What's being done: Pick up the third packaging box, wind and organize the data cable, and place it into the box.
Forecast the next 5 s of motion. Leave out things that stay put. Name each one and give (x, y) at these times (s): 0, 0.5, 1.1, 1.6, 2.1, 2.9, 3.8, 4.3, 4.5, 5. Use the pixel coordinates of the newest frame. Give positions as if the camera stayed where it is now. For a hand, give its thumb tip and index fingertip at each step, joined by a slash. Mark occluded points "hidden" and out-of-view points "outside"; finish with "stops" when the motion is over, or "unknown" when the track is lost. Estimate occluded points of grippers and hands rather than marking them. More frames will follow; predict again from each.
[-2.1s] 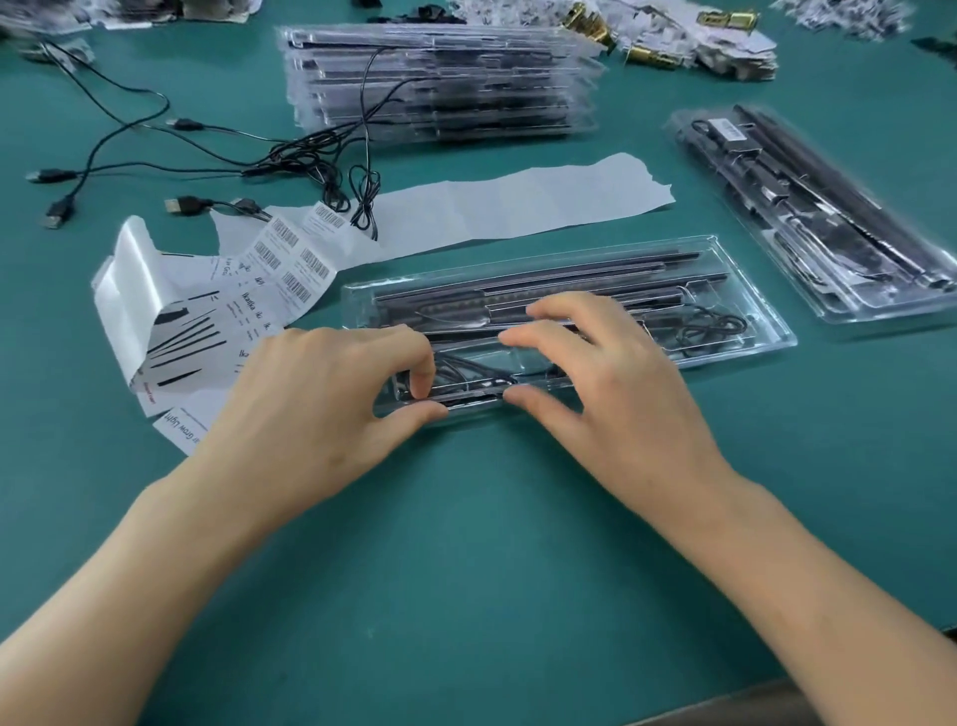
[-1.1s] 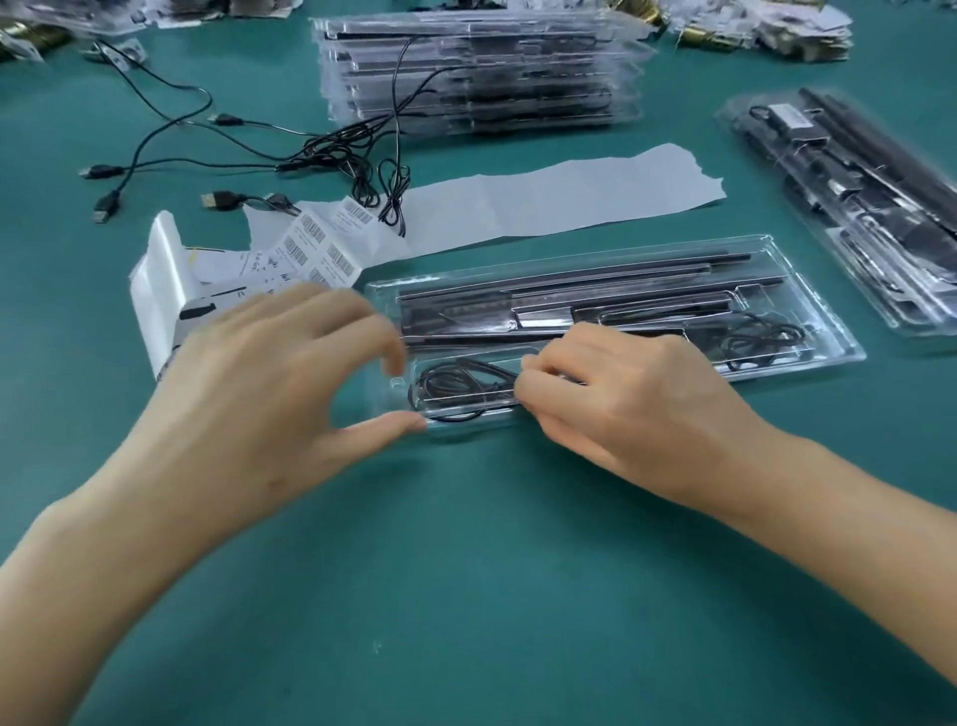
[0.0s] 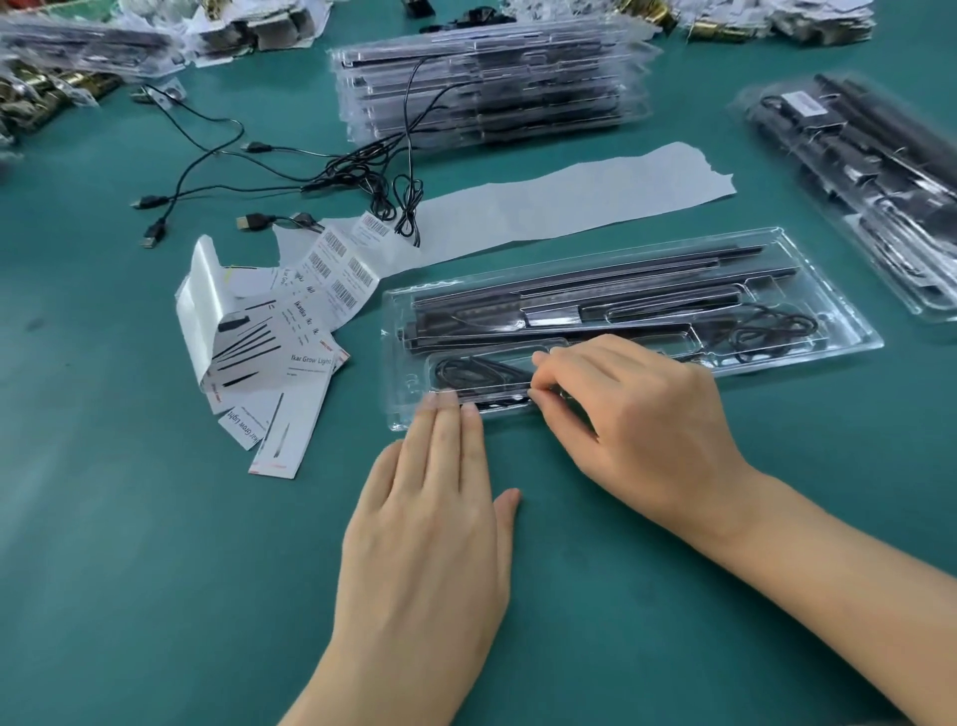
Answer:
clear plastic blister box with black rods: (621, 326) (623, 322) (612, 323) (605, 328) (607, 326) (607, 329) (606, 334) (603, 334) (603, 334) (612, 335)
coiled black cable with inline controller: (490, 377) (485, 378) (502, 383) (518, 387) (546, 389) (550, 379) (539, 374) (526, 377) (525, 378) (504, 392)
left hand: (498, 489)/(447, 423) (494, 453)/(469, 419) (478, 419)/(466, 400) (466, 419)/(504, 418) (482, 417)/(519, 389) (480, 427)/(518, 388) (587, 414)/(606, 380) (590, 401)/(606, 379) (590, 402)/(608, 379) (379, 350)/(364, 341)
right hand: (547, 369)/(554, 390) (528, 381)/(512, 365) (535, 404)/(516, 385) (603, 417)/(582, 393) (592, 419)/(573, 405) (616, 401)/(608, 370) (649, 382)/(629, 376) (604, 362)/(618, 288) (601, 369)/(598, 288) (606, 366)/(605, 288)

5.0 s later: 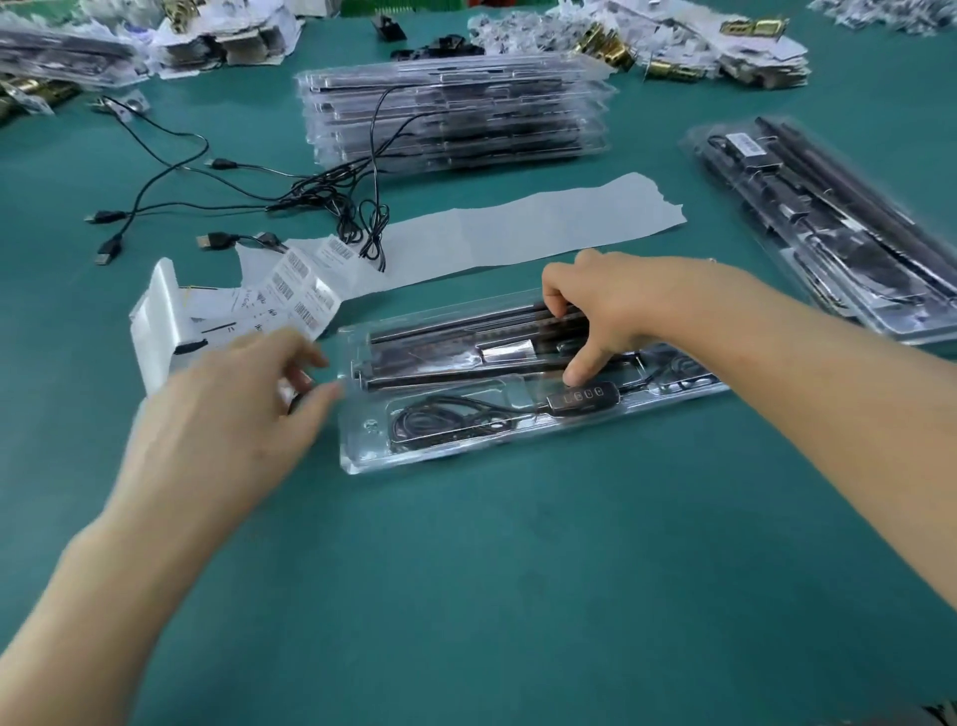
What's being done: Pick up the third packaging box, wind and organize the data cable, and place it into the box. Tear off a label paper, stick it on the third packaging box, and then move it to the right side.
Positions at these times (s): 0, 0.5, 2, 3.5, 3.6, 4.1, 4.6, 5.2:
clear plastic blister box with black rods: (568, 359) (572, 358) (554, 360) stops
small white instruction card: (296, 386) (272, 394) (539, 386) (537, 451) (538, 451) (522, 450) (472, 466) (499, 444)
left hand: (340, 375)/(324, 367) (289, 407)/(269, 365) (455, 465)/(460, 403) (439, 423)/(434, 414) (439, 422)/(440, 414) (443, 420)/(452, 408) (444, 424)/(449, 415) (443, 434)/(452, 416)
right hand: (563, 389)/(563, 314) (563, 387)/(563, 317) (571, 348)/(537, 381) (540, 470)/(536, 447) (543, 470)/(540, 447) (522, 463)/(521, 442) (477, 477)/(474, 454) (494, 444)/(510, 429)

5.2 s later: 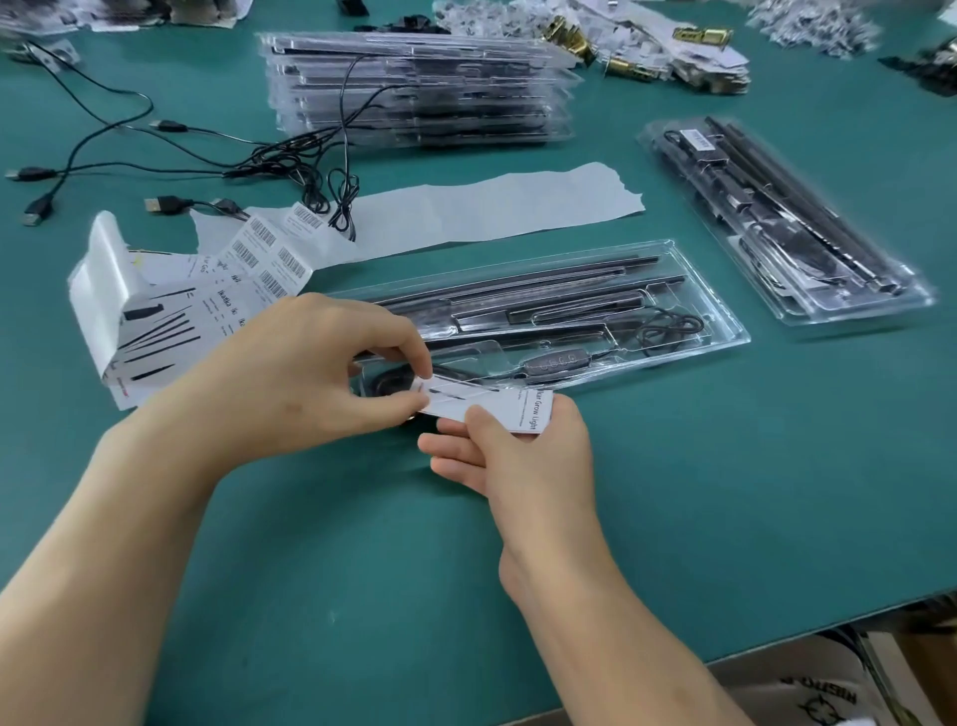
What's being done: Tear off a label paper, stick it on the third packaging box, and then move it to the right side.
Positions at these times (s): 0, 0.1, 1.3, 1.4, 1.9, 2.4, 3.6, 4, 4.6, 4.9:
coiled black cable with inline controller: (441, 374) (441, 374) (441, 374) (441, 374) (441, 374) (441, 374) (441, 374) (399, 410) (420, 404) (414, 401)
small white instruction card: (481, 404) (474, 402) (454, 397) (451, 397) (439, 396) (446, 392) (426, 374) stops
left hand: (427, 394)/(433, 379) (420, 414)/(433, 377) (388, 424)/(405, 385) (390, 426)/(403, 390) (390, 401)/(399, 391) (386, 388)/(370, 392) (376, 401)/(363, 385) (369, 506)/(354, 435) (411, 460)/(408, 412) (421, 463)/(410, 417)
right hand: (473, 408)/(489, 394) (470, 401)/(493, 392) (476, 419)/(521, 403) (481, 425)/(522, 407) (473, 424)/(506, 406) (501, 415)/(520, 392) (470, 369)/(471, 385) (467, 369)/(473, 386) (456, 373)/(465, 385) (439, 379)/(458, 386)

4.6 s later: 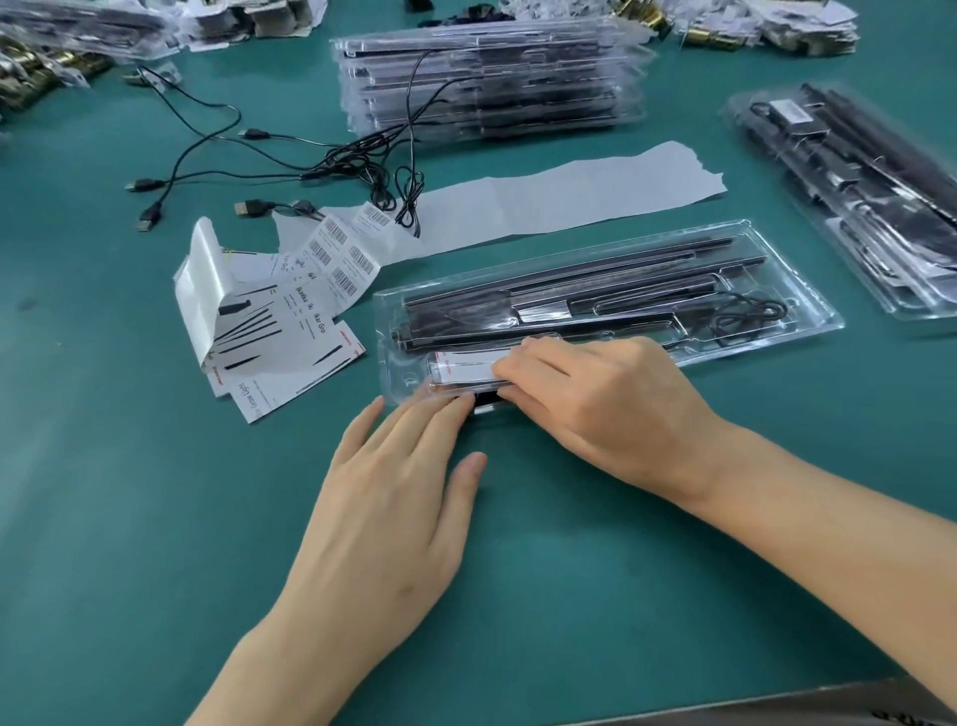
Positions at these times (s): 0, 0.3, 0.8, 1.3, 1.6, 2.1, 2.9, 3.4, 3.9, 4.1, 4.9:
left hand: (472, 454)/(469, 405) (482, 456)/(471, 411) (432, 458)/(471, 401) (441, 475)/(449, 469) (435, 438)/(446, 381) (403, 437)/(458, 386) (406, 374)/(394, 395) (412, 376)/(418, 383) (423, 386)/(422, 386) (423, 384)/(419, 379) (425, 383)/(414, 381)
right hand: (517, 369)/(526, 380) (501, 374)/(519, 381) (489, 386)/(500, 383) (494, 388)/(501, 387) (560, 396)/(511, 379) (510, 371)/(500, 359) (444, 324)/(450, 268) (451, 306)/(457, 248) (455, 312)/(461, 248) stops

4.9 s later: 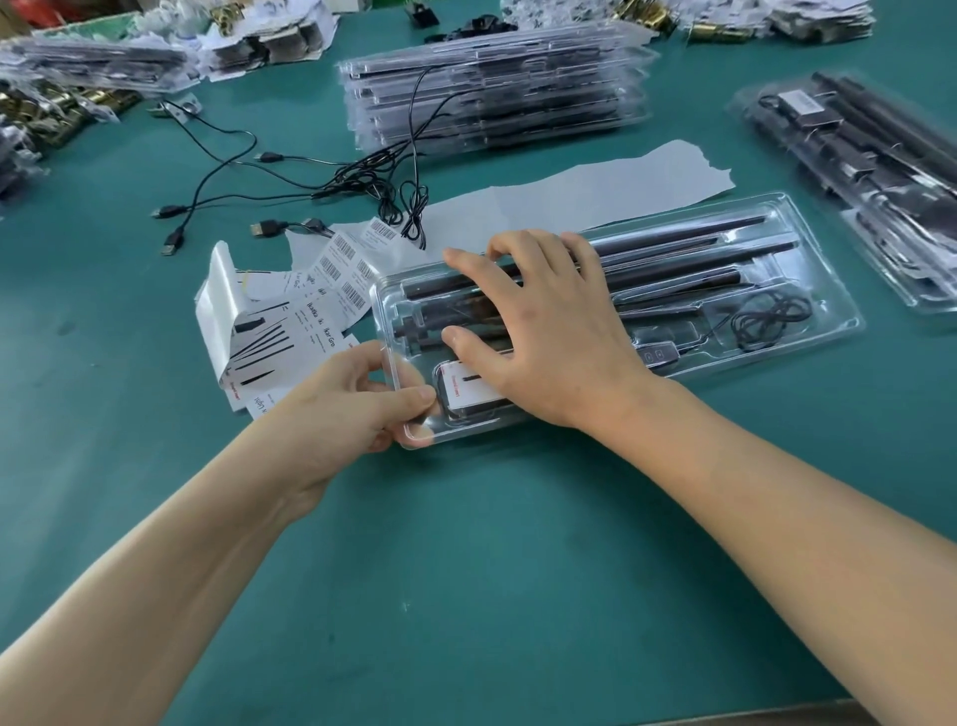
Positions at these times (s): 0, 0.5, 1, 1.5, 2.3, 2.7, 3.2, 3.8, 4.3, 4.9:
clear plastic blister box with black rods: (610, 316) (580, 310) (556, 275) (635, 120) (628, 326) (631, 334) stops
coiled black cable with inline controller: hidden hidden hidden outside (743, 329) (760, 335) stops
small white instruction card: (493, 380) (486, 365) (467, 291) outside (754, 328) (761, 333) stops
small barcode label: hidden hidden hidden hidden hidden hidden (380, 236) (370, 227) (375, 235) (405, 236)
long white label backing strip: (499, 214) (499, 214) (499, 214) (499, 214) (499, 214) (499, 214) (490, 203) stops
left hand: (430, 393)/(419, 391) (410, 384)/(396, 382) (290, 262)/(353, 319) (477, 270)/(501, 277) (563, 374)/(570, 300) (429, 240)/(414, 221) (389, 251)/(356, 226) (366, 219)/(367, 205) (368, 214)/(369, 220) (317, 203)/(326, 212)
right hand: (456, 324)/(461, 256) (520, 315)/(531, 227) (615, 274)/(608, 251) (705, 74)/(701, 95) (644, 392)/(632, 396) (512, 248)/(511, 270) (390, 233)/(417, 254) (383, 227)/(381, 230) (388, 238)/(376, 233) (413, 235)/(400, 233)

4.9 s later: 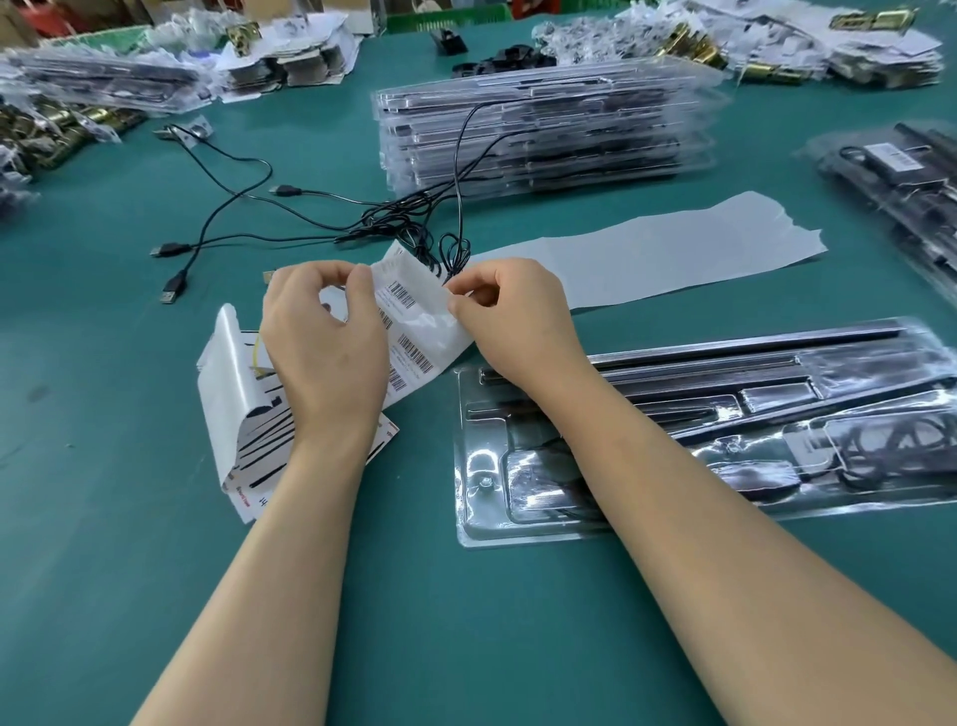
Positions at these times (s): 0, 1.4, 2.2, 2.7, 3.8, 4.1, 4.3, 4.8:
small barcode label: (449, 296) (610, 414) (604, 447) (587, 458) (592, 491) stops
long white label backing strip: (556, 269) (566, 287) stops
left hand: (352, 263)/(361, 273) (554, 412)/(560, 401) (563, 446)/(560, 471) (553, 448)/(541, 464) (570, 471)/(548, 494) (570, 479)/(545, 499) (567, 478)/(539, 498) (564, 490)/(518, 503)
right hand: (458, 296)/(443, 293) (641, 383)/(631, 383) (631, 418)/(631, 427) (639, 437)/(650, 457) (615, 465)/(636, 482) (613, 464)/(633, 483) stops

